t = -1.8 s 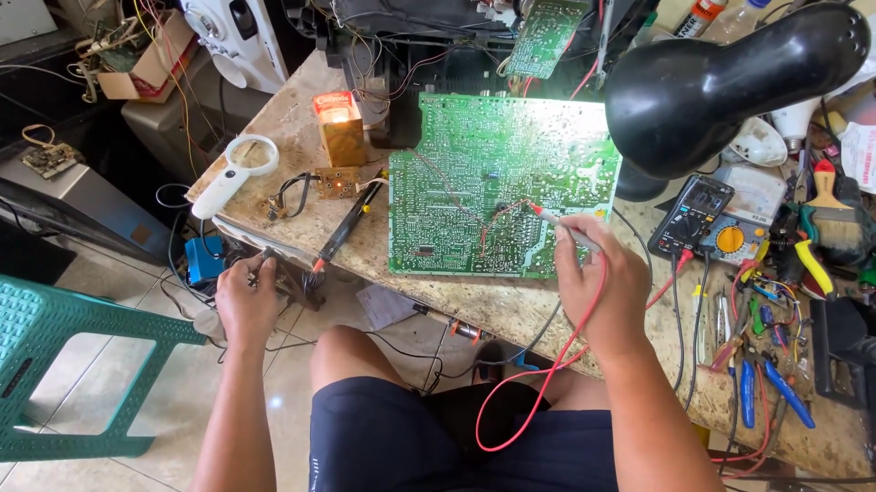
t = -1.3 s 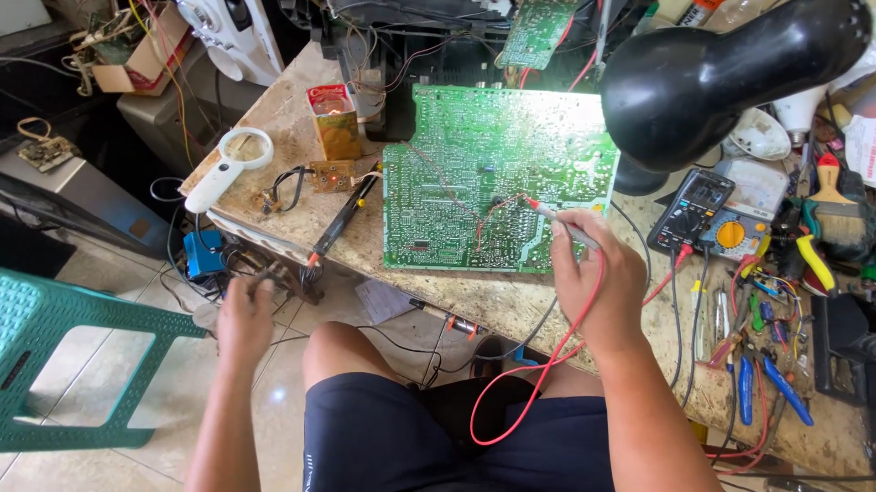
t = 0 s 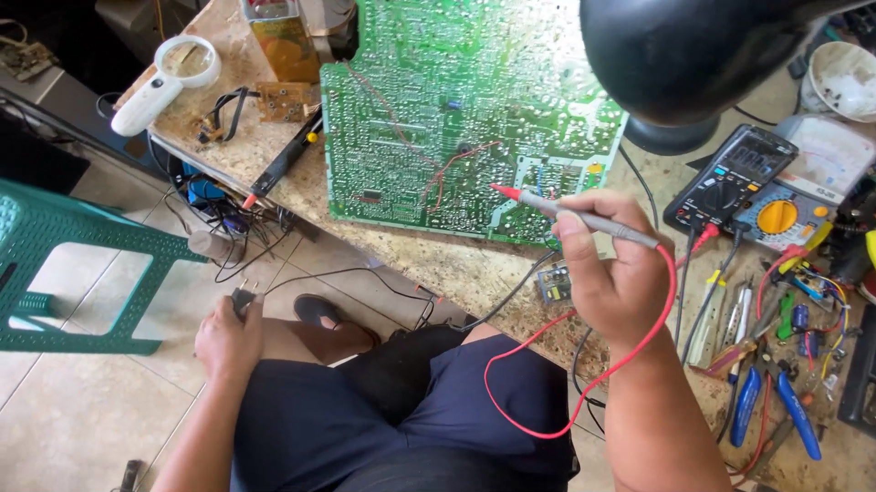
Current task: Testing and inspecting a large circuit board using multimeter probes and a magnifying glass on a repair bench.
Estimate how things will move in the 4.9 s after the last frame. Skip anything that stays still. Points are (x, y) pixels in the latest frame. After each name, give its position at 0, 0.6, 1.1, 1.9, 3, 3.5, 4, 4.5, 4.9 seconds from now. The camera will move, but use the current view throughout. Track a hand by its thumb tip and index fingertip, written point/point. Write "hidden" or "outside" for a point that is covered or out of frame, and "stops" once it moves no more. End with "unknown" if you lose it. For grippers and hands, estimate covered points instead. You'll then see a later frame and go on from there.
red and grey multimeter probe: (575, 216) (541, 229) (523, 244) (479, 299) (496, 285) (499, 280) (495, 278) (495, 270) (491, 269)
black two-pin power plug: (242, 299) (255, 304) (256, 301) (260, 295) (256, 297) (257, 297) (243, 289) (221, 233) (209, 200)
left hand: (262, 298)/(240, 319) (265, 311)/(248, 322) (266, 310)/(250, 319) (262, 303)/(256, 317) (263, 305)/(248, 314) (264, 302)/(247, 317) (264, 295)/(241, 309) (223, 237)/(220, 233) (210, 202)/(207, 199)
right hand: (569, 213)/(563, 202) (541, 224)/(537, 219) (513, 240)/(508, 241) (466, 296)/(472, 288) (483, 265)/(488, 258) (485, 258)/(492, 251) (482, 259)/(488, 249) (478, 253)/(485, 245) (473, 253)/(479, 245)

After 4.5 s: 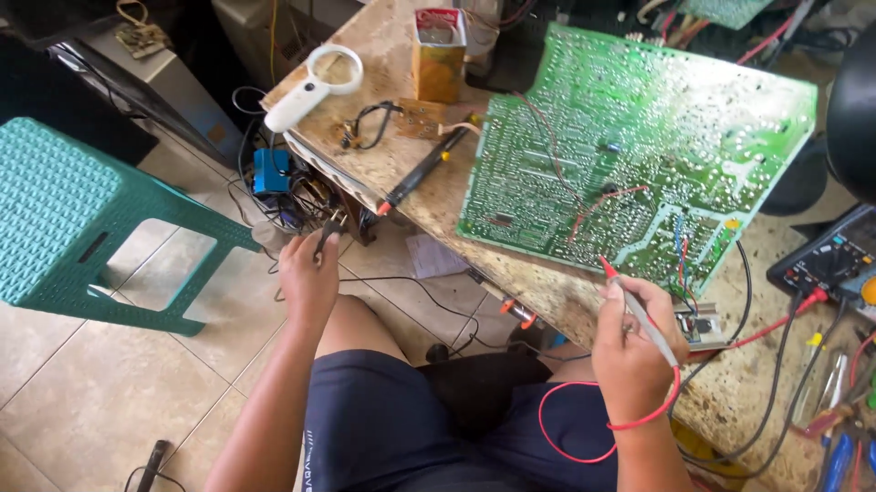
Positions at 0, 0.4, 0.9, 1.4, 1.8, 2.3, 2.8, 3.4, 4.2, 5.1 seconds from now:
red and grey multimeter probe: (637, 309) (632, 308) (632, 307) (632, 304) (629, 303) (634, 308) (632, 307) (639, 325) (567, 323) (564, 319)
black two-pin power plug: (328, 232) (325, 199) (329, 196) (322, 194) (322, 194) (327, 200) (326, 199) (388, 270) (382, 268) (379, 266)
left hand: (333, 237)/(324, 231) (329, 202)/(320, 198) (337, 195)/(323, 192) (335, 195)/(326, 193) (334, 196)/(325, 193) (339, 201)/(335, 200) (338, 201)/(333, 193) (394, 277)/(381, 273) (387, 273)/(374, 273) (385, 271)/(374, 271)
right hand: (619, 290)/(625, 283) (615, 289)/(618, 282) (613, 289)/(617, 282) (622, 289)/(618, 276) (619, 290)/(616, 278) (616, 293)/(614, 285) (615, 292)/(614, 285) (618, 302)/(622, 289) (556, 294)/(563, 296) (556, 292)/(561, 292)

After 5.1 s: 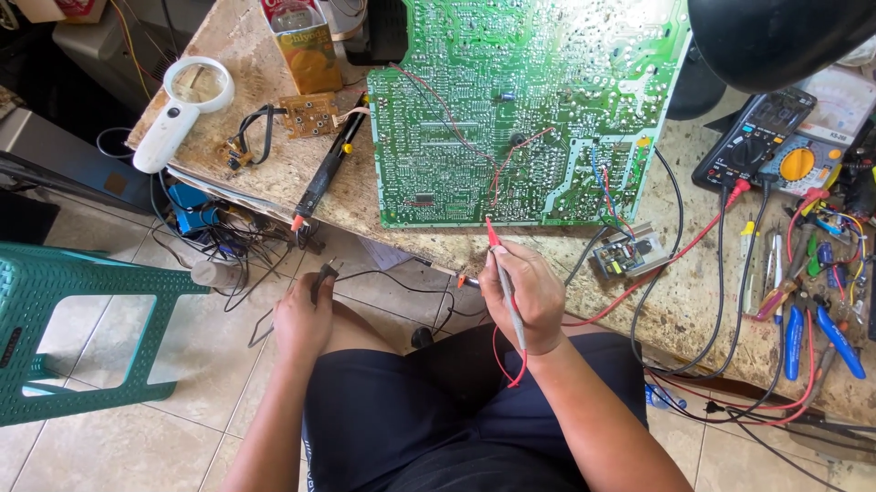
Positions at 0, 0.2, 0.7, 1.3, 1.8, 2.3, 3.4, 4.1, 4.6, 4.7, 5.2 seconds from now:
red and grey multimeter probe: (505, 283) (505, 284) (503, 284) (504, 287) (506, 285) (508, 283) (509, 285) (508, 284) (540, 288) (538, 287) (571, 271)
black two-pin power plug: (324, 276) (298, 271) (243, 229) (239, 225) (241, 222) (235, 223) (237, 226) (288, 270) (328, 279) stops
left hand: (331, 280)/(321, 282) (304, 274)/(298, 275) (248, 233)/(240, 232) (246, 226)/(242, 227) (250, 219)/(243, 219) (250, 220)/(243, 223) (251, 223)/(244, 221) (297, 281)/(292, 282) (333, 285)/(321, 286) stops
right hand: (491, 257)/(496, 256) (492, 259)/(494, 258) (489, 259)/(493, 261) (488, 260)/(494, 263) (492, 260)/(495, 260) (496, 257)/(500, 253) (493, 260)/(500, 254) (495, 258)/(500, 257) (526, 260)/(533, 260) (524, 263)/(531, 263) (547, 247)/(551, 243)

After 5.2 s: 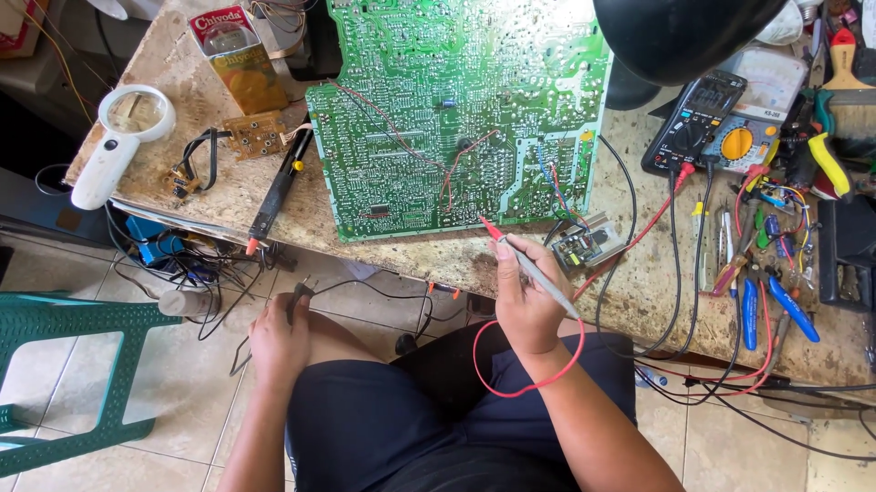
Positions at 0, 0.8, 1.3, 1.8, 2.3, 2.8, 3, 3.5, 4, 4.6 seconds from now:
red and grey multimeter probe: (530, 267) (527, 262) (533, 260) (531, 262) (525, 263) (525, 260) (526, 260) (527, 263) (522, 268) (511, 264)
black two-pin power plug: (301, 294) (300, 294) (203, 285) (199, 252) (194, 247) (194, 248) (194, 248) (164, 285) (336, 311) (334, 309)
left hand: (305, 299)/(296, 303) (305, 298)/(296, 303) (210, 287)/(205, 287) (203, 255)/(199, 255) (204, 247)/(194, 247) (204, 245)/(186, 246) (204, 246)/(189, 246) (165, 288)/(174, 292) (339, 320)/(330, 322) (339, 317)/(328, 330)

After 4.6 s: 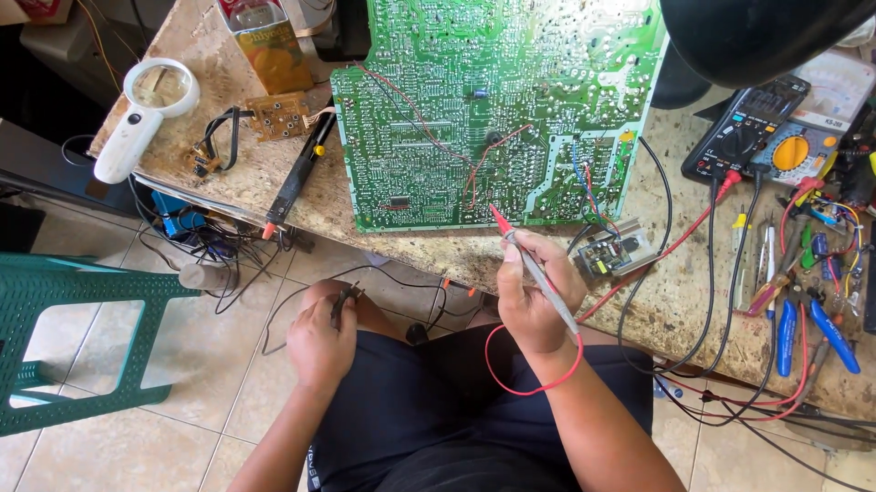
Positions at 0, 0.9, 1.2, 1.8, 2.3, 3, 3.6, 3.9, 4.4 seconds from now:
red and grey multimeter probe: (532, 268) (544, 282) (551, 280) (546, 280) (556, 282) (561, 289) (552, 289) stops
black two-pin power plug: (346, 297) (345, 296) (343, 296) (262, 294) (105, 139) (413, 338) (409, 329) stops
white magnifying glass: (145, 116) (145, 116) (145, 116) (145, 116) (137, 119) (463, 268) (462, 256) stops
left hand: (351, 304)/(339, 317) (349, 305)/(340, 304) (349, 305)/(340, 308) (299, 277)/(272, 301) (130, 150)/(113, 164) (429, 287)/(409, 317) (426, 273)/(397, 312) (424, 275)/(401, 305) (427, 283)/(419, 290)
right hand: (513, 247)/(516, 236) (516, 259)/(517, 260) (529, 253)/(527, 257) (524, 252)/(524, 255) (536, 262)/(535, 258) (533, 262)/(536, 257) (521, 257)/(531, 251) (523, 269)/(536, 253) (515, 262)/(535, 247)

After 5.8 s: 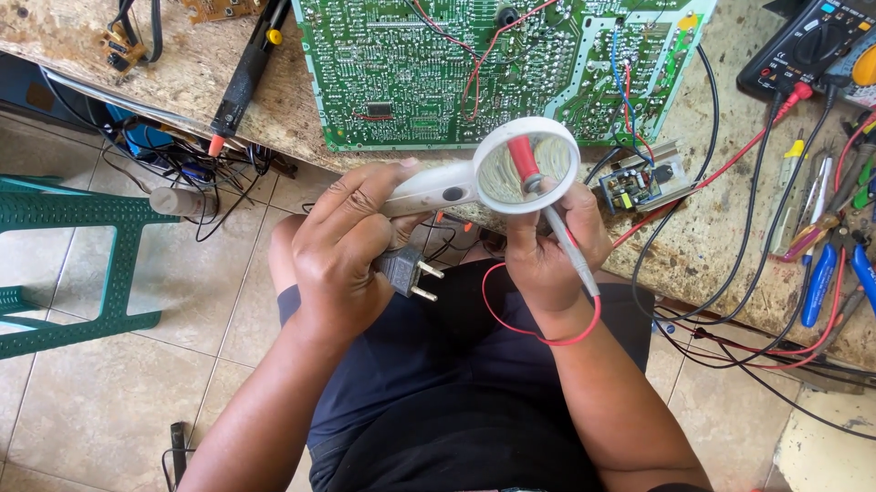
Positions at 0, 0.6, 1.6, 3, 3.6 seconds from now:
black two-pin power plug: (402, 271) (392, 269) (388, 272) (395, 263) (376, 276)
white magnifying glass: (474, 182) (464, 177) (458, 179) (470, 172) (444, 185)
left hand: (422, 210)/(398, 236) (410, 202)/(372, 249) (403, 204)/(363, 252) (417, 200)/(383, 235) (388, 214)/(355, 259)

